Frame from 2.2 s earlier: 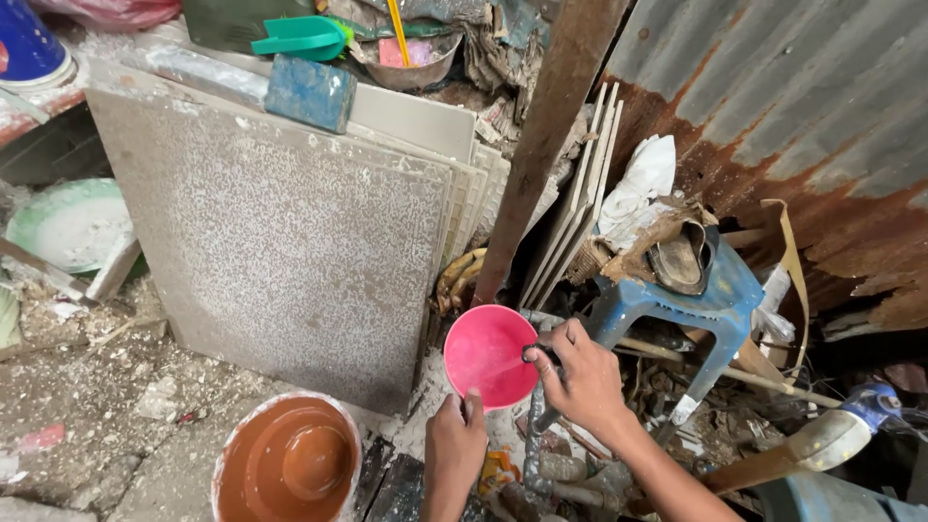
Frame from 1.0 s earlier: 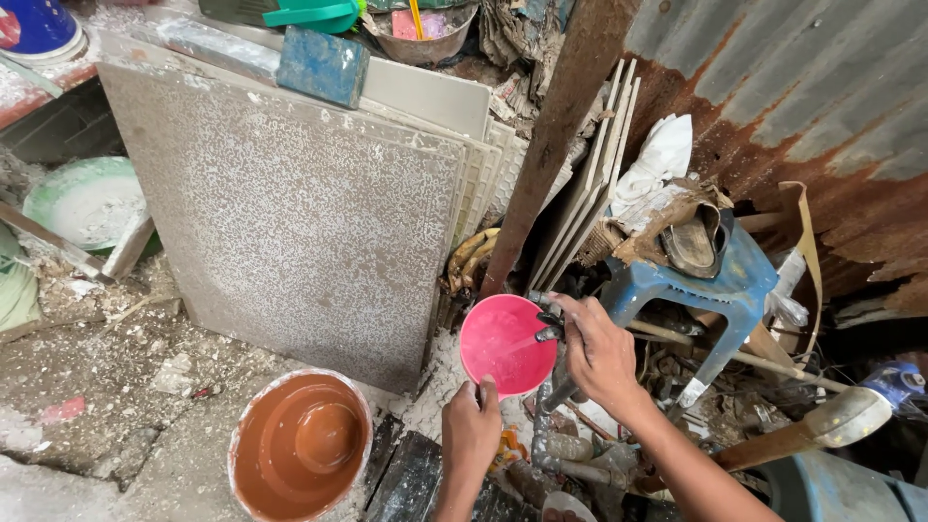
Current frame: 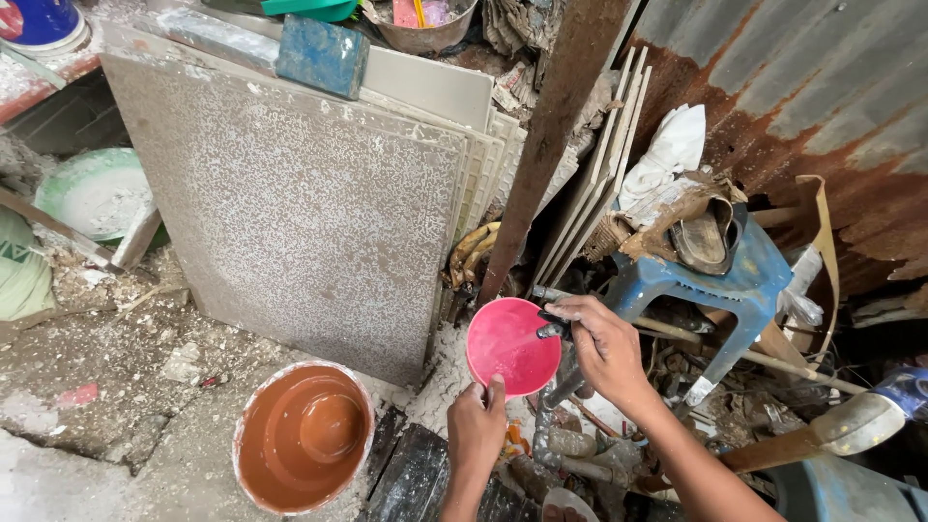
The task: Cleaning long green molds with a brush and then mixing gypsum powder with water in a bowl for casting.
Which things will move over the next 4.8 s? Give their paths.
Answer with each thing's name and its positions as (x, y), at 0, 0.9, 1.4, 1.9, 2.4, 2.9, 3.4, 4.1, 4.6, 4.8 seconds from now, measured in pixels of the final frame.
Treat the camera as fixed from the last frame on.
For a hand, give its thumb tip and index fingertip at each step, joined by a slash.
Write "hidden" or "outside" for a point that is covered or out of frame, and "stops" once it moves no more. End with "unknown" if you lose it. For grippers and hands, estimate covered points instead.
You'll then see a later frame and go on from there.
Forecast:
pink plastic dipper: (512, 347) (503, 345) (503, 345) (501, 347) (501, 347) (502, 348) (507, 349) (500, 357) (400, 393) (328, 433)
black faucet handle: (555, 319) (557, 318) (557, 320) (558, 320) (558, 319) (559, 320) (560, 321) (569, 326) (576, 336) (576, 336)
left hand: (495, 381)/(496, 402) (486, 383)/(493, 404) (487, 386)/(472, 391) (486, 386)/(471, 390) (485, 388)/(493, 404) (484, 389)/(487, 402) (488, 392)/(488, 399) (481, 396)/(488, 410) (396, 437)/(404, 445) (344, 474)/(347, 482)
right hand: (580, 325)/(553, 307) (583, 327)/(554, 309) (583, 326)/(555, 308) (585, 326)/(555, 308) (586, 326)/(557, 309) (587, 327)/(558, 309) (587, 327)/(556, 311) (592, 338)/(568, 340) (532, 411)/(527, 418) (426, 417)/(412, 408)

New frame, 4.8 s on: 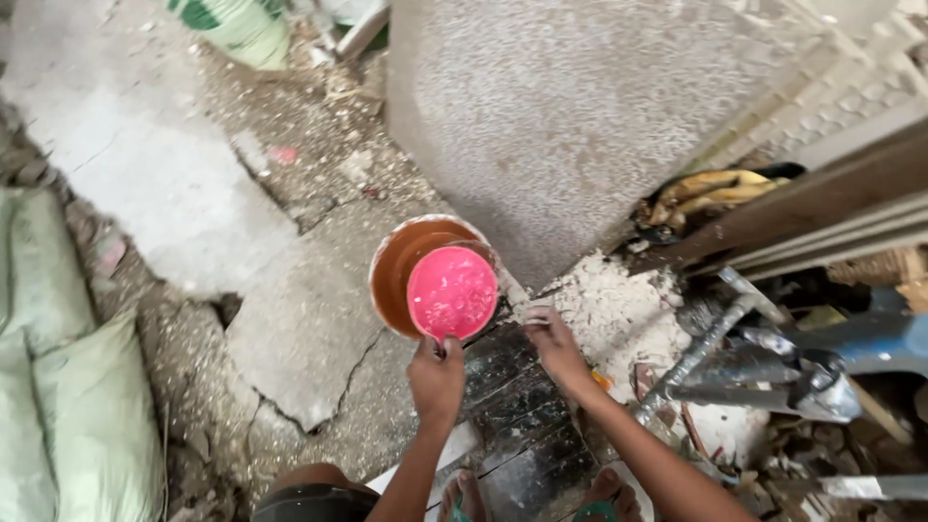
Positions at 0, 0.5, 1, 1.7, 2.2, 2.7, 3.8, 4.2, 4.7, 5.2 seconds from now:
pink plastic dipper: (452, 294) (368, 328) (363, 319) (369, 303) (498, 267) (689, 323) (668, 300) (662, 300) (664, 304) (663, 308)
orange mixing bowl: (426, 270) (433, 277) (447, 290) (446, 301) (430, 297) stops
black faucet handle: (809, 362) (809, 362) (809, 362) (809, 362) (809, 362) (777, 355) (785, 335) stops
left hand: (451, 336)/(449, 343) (389, 357)/(382, 367) (395, 354)/(379, 356) (395, 360)/(382, 347) (500, 324)/(485, 318) (653, 372)/(640, 365) (639, 348)/(626, 357) (635, 347)/(620, 359) stops
right hand: (537, 329)/(528, 315) (480, 315)/(474, 310) (488, 315)/(502, 296) (491, 317)/(496, 288) (561, 354)/(561, 322) (760, 364)/(773, 334) (814, 348)/(791, 316) (819, 347)/(798, 319) (817, 352)/(793, 321) (821, 354)/(791, 324)

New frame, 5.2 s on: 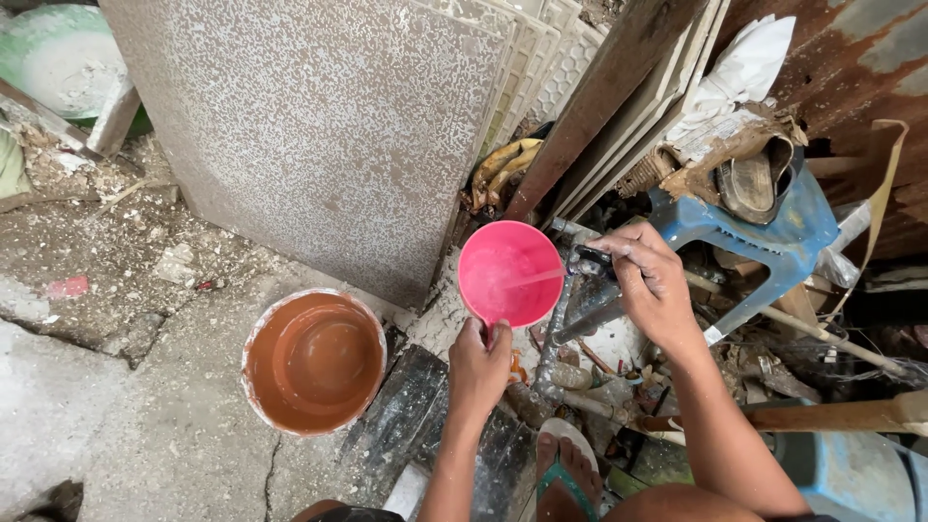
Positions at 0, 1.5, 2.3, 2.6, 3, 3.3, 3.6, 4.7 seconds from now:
pink plastic dipper: (510, 274) (515, 280) (498, 288) (394, 320) (219, 433) (211, 445) (246, 402) hidden
black faucet handle: (593, 257) (606, 276) stops
left hand: (503, 323)/(501, 334) (506, 330)/(506, 338) (499, 338)/(495, 344) (429, 373)/(426, 377) (300, 440)/(290, 449) (287, 452)/(276, 454) (304, 441)/(285, 429) (299, 250)/(277, 209)
right hand: (623, 258)/(595, 245) (603, 293)/(594, 277) (630, 290)/(614, 291) (576, 379)/(551, 354) (382, 379)/(375, 365) (375, 375)/(373, 365) (396, 364)/(391, 358) (397, 334)/(397, 327)

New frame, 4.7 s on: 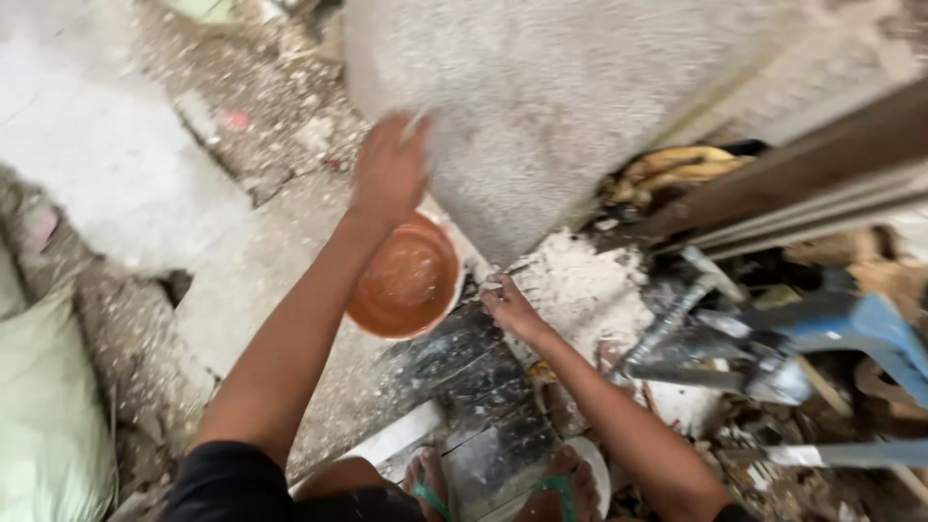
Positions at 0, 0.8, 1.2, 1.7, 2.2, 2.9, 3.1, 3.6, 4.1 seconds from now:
orange mixing bowl: (402, 276) outside hidden hidden hidden hidden hidden hidden outside
left hand: (430, 172)/(429, 124) outside unknown
right hand: (480, 289)/(481, 283) (515, 358)/(561, 394) unknown

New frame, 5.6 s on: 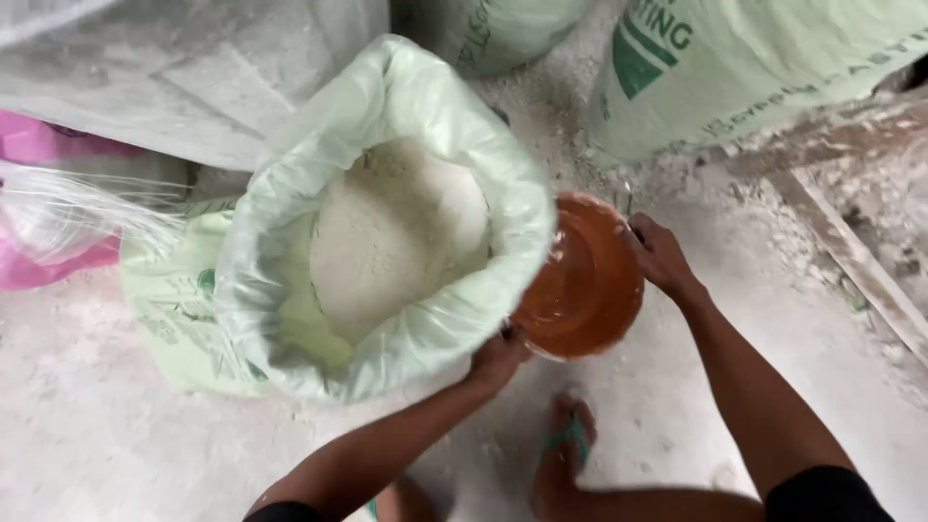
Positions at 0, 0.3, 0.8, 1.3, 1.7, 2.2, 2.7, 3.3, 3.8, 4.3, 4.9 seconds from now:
orange mixing bowl: (574, 276) (525, 331) stops
open green sack of gypsum powder: (389, 225) (389, 225) (443, 230) (418, 248) (419, 251) (415, 240) (415, 240) (391, 250) (401, 269) (395, 253) (375, 243)
left hand: (524, 327)/(521, 330) (534, 437)/(514, 391) (377, 329)/(327, 288) (327, 355)/(288, 308) (325, 350)/(275, 296) (376, 310)/(364, 277) unknown
right hand: (623, 225)/(633, 235) (613, 193)/(625, 172) (479, 318)/(475, 295) (374, 227)/(362, 200) (384, 251)/(377, 235) (414, 284)/(404, 265) (409, 244)/(425, 195) (373, 256)/(389, 240) (385, 257)/(397, 256) (390, 283)/(384, 278) (442, 210)/(400, 206)

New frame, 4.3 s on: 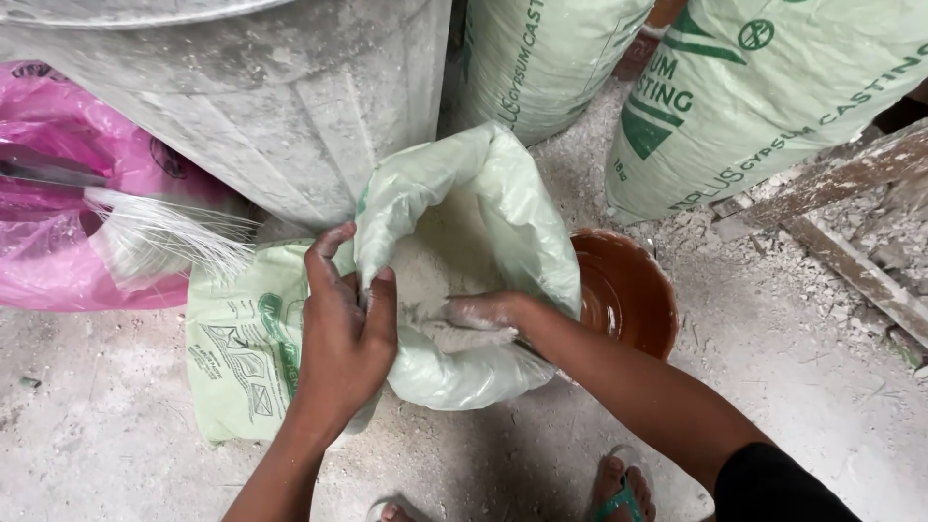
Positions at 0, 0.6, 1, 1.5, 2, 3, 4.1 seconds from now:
open green sack of gypsum powder: (464, 268) (443, 263) (438, 258) (454, 261) (466, 282) (445, 264) (446, 264)
left hand: (385, 274)/(348, 227) (399, 265)/(366, 218) (367, 257)/(322, 202) (372, 273)/(366, 274) (384, 310)/(388, 301) (397, 271)/(378, 227) (367, 296)/(354, 225)
right hand: (438, 328)/(429, 327) (520, 211)/(475, 217) (577, 259)/(553, 260) (598, 239)/(581, 226) (411, 292)/(407, 292) (543, 301)/(534, 303) (553, 257)/(561, 252)

